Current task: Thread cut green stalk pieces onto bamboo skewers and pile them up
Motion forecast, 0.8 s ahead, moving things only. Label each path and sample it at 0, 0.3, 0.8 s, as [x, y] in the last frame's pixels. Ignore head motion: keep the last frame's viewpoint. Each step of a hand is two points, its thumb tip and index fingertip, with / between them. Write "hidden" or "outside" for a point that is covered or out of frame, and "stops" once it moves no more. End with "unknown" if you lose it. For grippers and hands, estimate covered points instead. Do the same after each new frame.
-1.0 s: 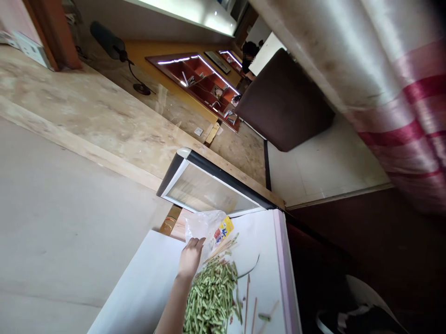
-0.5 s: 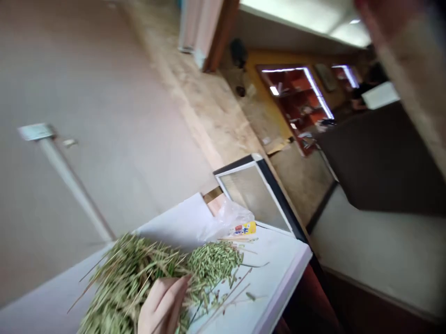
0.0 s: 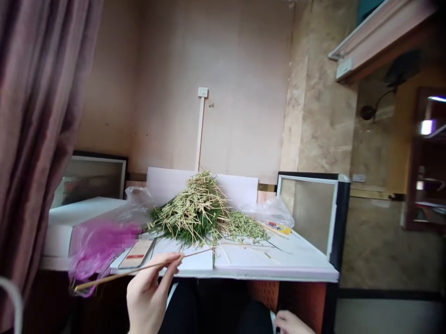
bamboo skewer: [146, 267] [159, 304] [245, 278]
left hand: [178, 261]/[179, 257] [185, 294]/[188, 294] [242, 271]/[250, 258]

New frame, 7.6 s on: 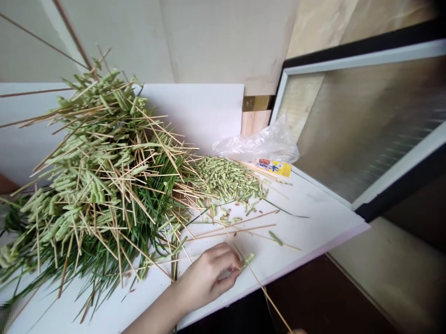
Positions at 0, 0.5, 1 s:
cut green stalk piece: [247, 262] [250, 255] [251, 249]
left hand: [238, 271]/[241, 277] [228, 250]/[234, 235] [212, 206]/[219, 207]

